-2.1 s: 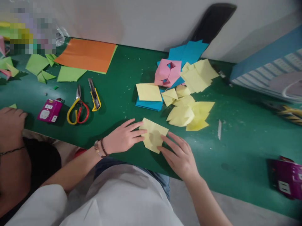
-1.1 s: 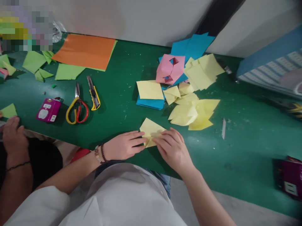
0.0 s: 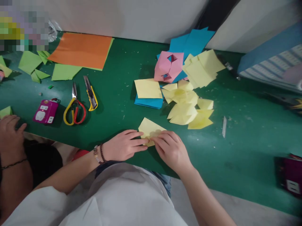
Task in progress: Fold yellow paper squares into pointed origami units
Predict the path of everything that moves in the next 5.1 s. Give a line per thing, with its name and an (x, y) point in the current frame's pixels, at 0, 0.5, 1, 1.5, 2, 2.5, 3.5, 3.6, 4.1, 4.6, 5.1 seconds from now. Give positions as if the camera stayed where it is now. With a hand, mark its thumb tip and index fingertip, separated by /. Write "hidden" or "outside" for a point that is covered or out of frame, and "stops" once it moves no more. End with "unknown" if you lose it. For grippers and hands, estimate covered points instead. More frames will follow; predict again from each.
left hand: (135, 149)/(148, 148) (136, 149)/(147, 149) (135, 149)/(147, 149) (136, 148)/(147, 148) (137, 148)/(150, 140) (138, 149)/(149, 147) (141, 149)/(142, 144) (141, 150)/(142, 144) (140, 154)/(140, 147) (140, 156)/(145, 146) (140, 157)/(145, 146)
right hand: (157, 141)/(152, 139) (162, 156)/(158, 152) (155, 163)/(153, 156) (167, 149)/(167, 147) (153, 145)/(153, 151) (162, 145)/(159, 140) (156, 145)/(150, 145) (154, 141)/(150, 141) (151, 137)/(148, 137) stops

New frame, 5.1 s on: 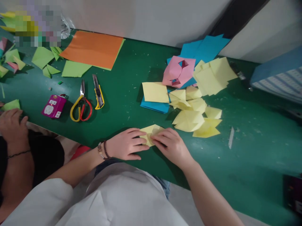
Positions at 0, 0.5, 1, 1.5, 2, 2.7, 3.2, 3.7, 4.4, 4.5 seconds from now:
left hand: (141, 159)/(148, 149) (142, 159)/(147, 149) (143, 161)/(147, 149) (143, 162)/(147, 149) (143, 162)/(147, 149) (143, 163)/(154, 142) (143, 163)/(153, 144) (142, 161)/(140, 149) (143, 165)/(144, 150) (144, 165)/(144, 149)
right hand: (154, 140)/(151, 139) (154, 139)/(151, 138) (162, 142)/(158, 140) (153, 163)/(151, 158) (163, 155)/(166, 153) (151, 146)/(153, 151) (154, 147)/(155, 151) (166, 138)/(159, 135) (156, 146)/(149, 145) (156, 142)/(149, 139)

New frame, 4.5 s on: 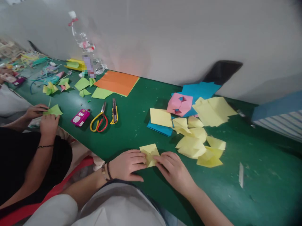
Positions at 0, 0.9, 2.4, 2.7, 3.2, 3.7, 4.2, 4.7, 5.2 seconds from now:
yellow origami paper square: (150, 154) (150, 153) (150, 153) (150, 153) (150, 154) (151, 154) (150, 154) (151, 153) (149, 143)
left hand: (145, 183)/(147, 167) (145, 181)/(151, 166) (145, 178)/(150, 168) (145, 179)/(151, 167) (144, 177)/(149, 168) (144, 179)/(151, 155) (145, 182)/(152, 156) (145, 185)/(154, 161) (152, 139)/(154, 126)
right hand: (158, 161)/(152, 156) (157, 157)/(152, 151) (161, 170)/(158, 162) (153, 179)/(152, 171) (165, 173)/(167, 171) (161, 163)/(161, 166) (150, 166)/(150, 170) (158, 158)/(163, 154) (157, 146)/(159, 144)

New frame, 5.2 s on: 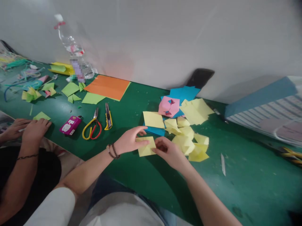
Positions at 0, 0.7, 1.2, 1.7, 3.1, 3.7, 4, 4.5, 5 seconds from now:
yellow origami paper square: (146, 146) (159, 143) (155, 150) (158, 147) (162, 147) (161, 143) (157, 142) (158, 142) (159, 140)
left hand: (149, 143)/(149, 129) (156, 140)/(157, 145) (159, 150)/(157, 149) (158, 145)/(154, 149) (156, 146)/(156, 147) (158, 145)/(156, 142) (156, 136)/(154, 138) (156, 149)/(159, 140) (153, 138)/(157, 137)
right hand: (153, 149)/(155, 146) (165, 144)/(166, 138) (166, 147)/(162, 139) (160, 148)/(160, 139) (168, 142)/(169, 141) (170, 144)/(169, 139) (165, 145)/(164, 138) (169, 143)/(167, 138) (166, 145)/(167, 134)

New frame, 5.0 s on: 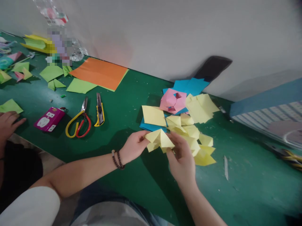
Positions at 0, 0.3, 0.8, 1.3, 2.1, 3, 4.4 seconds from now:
yellow origami paper square: (159, 141) (164, 143) (161, 144) (155, 145) (159, 147) (160, 152) (159, 154)
left hand: (153, 139)/(157, 137) (163, 143)/(165, 148) (163, 145)/(166, 141) (156, 136)/(166, 141) (158, 137)/(161, 141) (157, 141)/(158, 144) (156, 145)/(159, 140)
right hand: (168, 147)/(169, 134) (175, 147)/(173, 139) (168, 149)/(165, 140) (165, 152)/(155, 145) (171, 148)/(166, 142) (166, 149)/(164, 143) (165, 152)/(162, 148)

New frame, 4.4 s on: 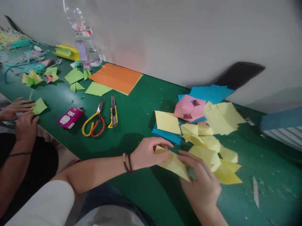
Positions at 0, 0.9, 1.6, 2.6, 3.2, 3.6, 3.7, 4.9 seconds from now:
yellow origami paper square: (173, 163) (177, 161) (175, 163) (167, 159) (169, 155) (169, 158) (169, 158) (172, 158)
left hand: (170, 153)/(173, 148) (177, 166)/(176, 136) (168, 161)/(180, 144) (163, 153)/(172, 146) (161, 149)/(170, 142) (166, 154)/(174, 149) (166, 155)/(175, 150) (166, 156)/(178, 151)
right hand: (180, 162)/(177, 158) (177, 160)/(179, 151) (174, 157)/(173, 152) (175, 157)/(173, 153) (174, 158)/(177, 144) (174, 157)/(173, 145) (174, 156)/(173, 146) (172, 158)/(173, 151)

